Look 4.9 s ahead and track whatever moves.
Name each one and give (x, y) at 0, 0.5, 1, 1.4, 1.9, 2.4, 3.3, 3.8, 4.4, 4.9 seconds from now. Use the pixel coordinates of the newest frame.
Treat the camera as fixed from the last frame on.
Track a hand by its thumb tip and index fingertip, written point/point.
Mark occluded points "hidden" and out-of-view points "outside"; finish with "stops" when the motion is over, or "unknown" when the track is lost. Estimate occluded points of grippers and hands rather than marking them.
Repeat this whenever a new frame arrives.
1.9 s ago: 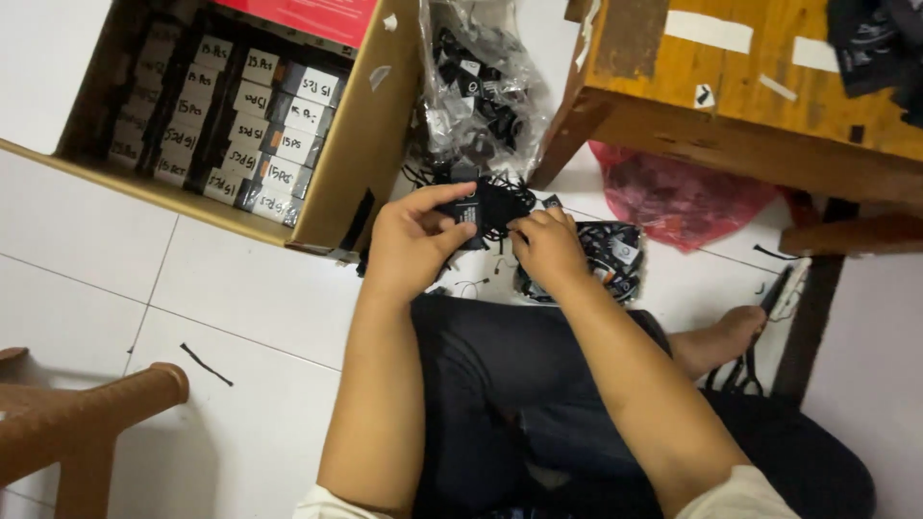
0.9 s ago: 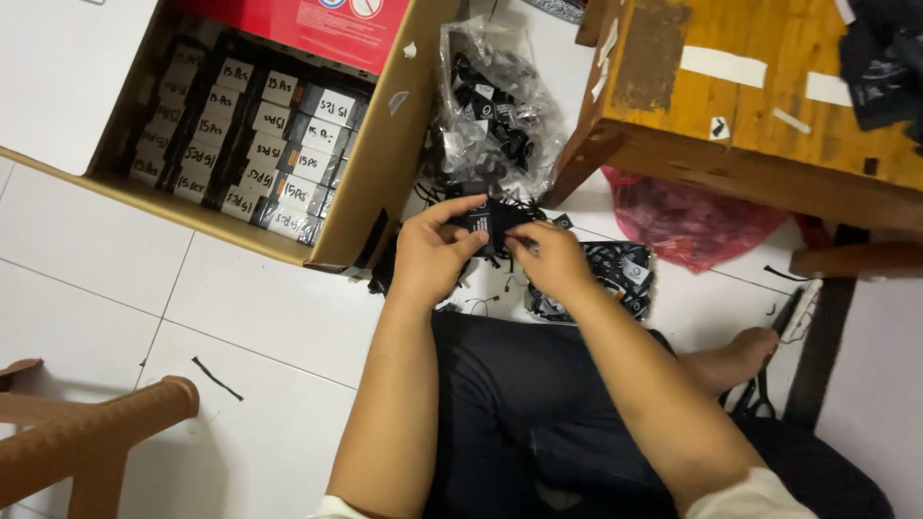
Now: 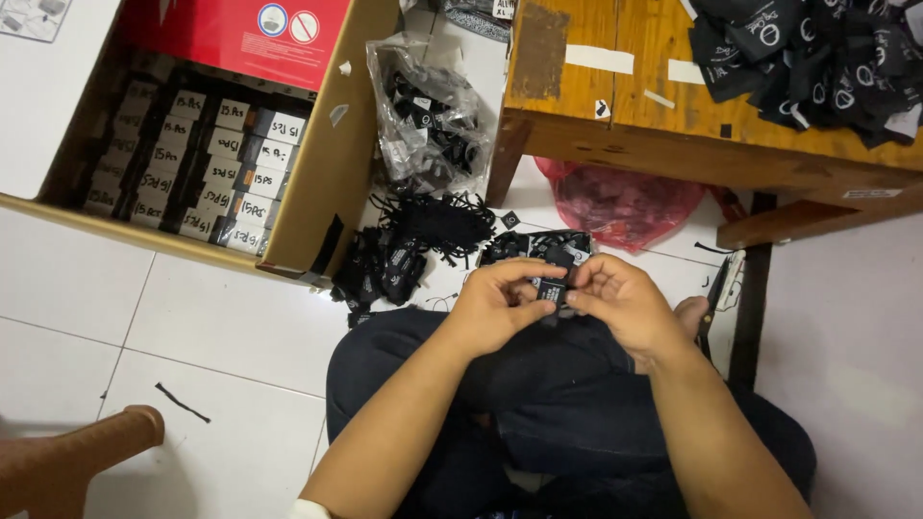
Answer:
black printed garment tags: (552, 285) (554, 284) (567, 279) (565, 279) (568, 278) (572, 270) (562, 280) (562, 284) (552, 283) (545, 288)
left hand: (552, 309)/(558, 270) (554, 313)/(564, 280) (542, 294)/(549, 273) (540, 289)/(544, 281) (543, 290)/(536, 251) (557, 300)/(542, 259) (559, 313)/(570, 281) (565, 310)/(572, 283) (557, 311)/(562, 279) (551, 314)/(552, 282)
right hand: (565, 298)/(576, 282) (563, 298)/(585, 270) (566, 290)/(590, 260) (566, 299)/(592, 226) (567, 292)/(600, 220) (568, 282)/(605, 221) (562, 296)/(598, 218) (564, 298)/(596, 218) (560, 306)/(588, 220) (569, 297)/(569, 283)

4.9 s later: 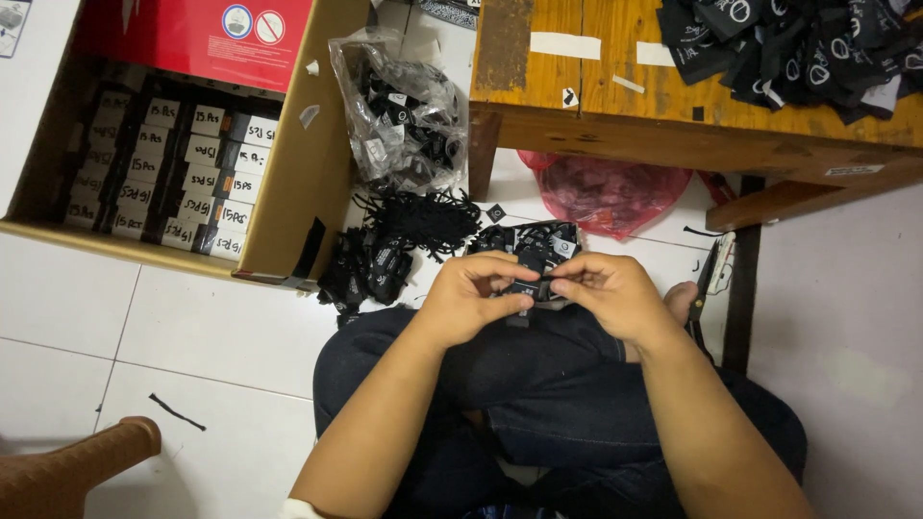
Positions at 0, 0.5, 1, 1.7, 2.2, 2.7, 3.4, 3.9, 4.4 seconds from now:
black printed garment tags: (528, 283) (522, 284) (521, 287) (507, 282) (508, 275) (534, 284) (536, 279) (538, 273) (536, 271)
left hand: (534, 308)/(533, 275) (529, 301)/(527, 270) (529, 311)/(529, 278) (515, 294)/(511, 261) (515, 296)/(513, 268) (538, 306)/(540, 278) (538, 301)/(539, 276) (521, 280)/(524, 247) (517, 280)/(517, 269)
right hand: (554, 290)/(553, 276) (542, 305)/(544, 264) (526, 304)/(536, 288) (538, 285)/(537, 268) (569, 277)/(570, 273) (544, 290)/(544, 288) (539, 296)/(541, 294) (540, 284)/(547, 294) (541, 282)/(547, 291)

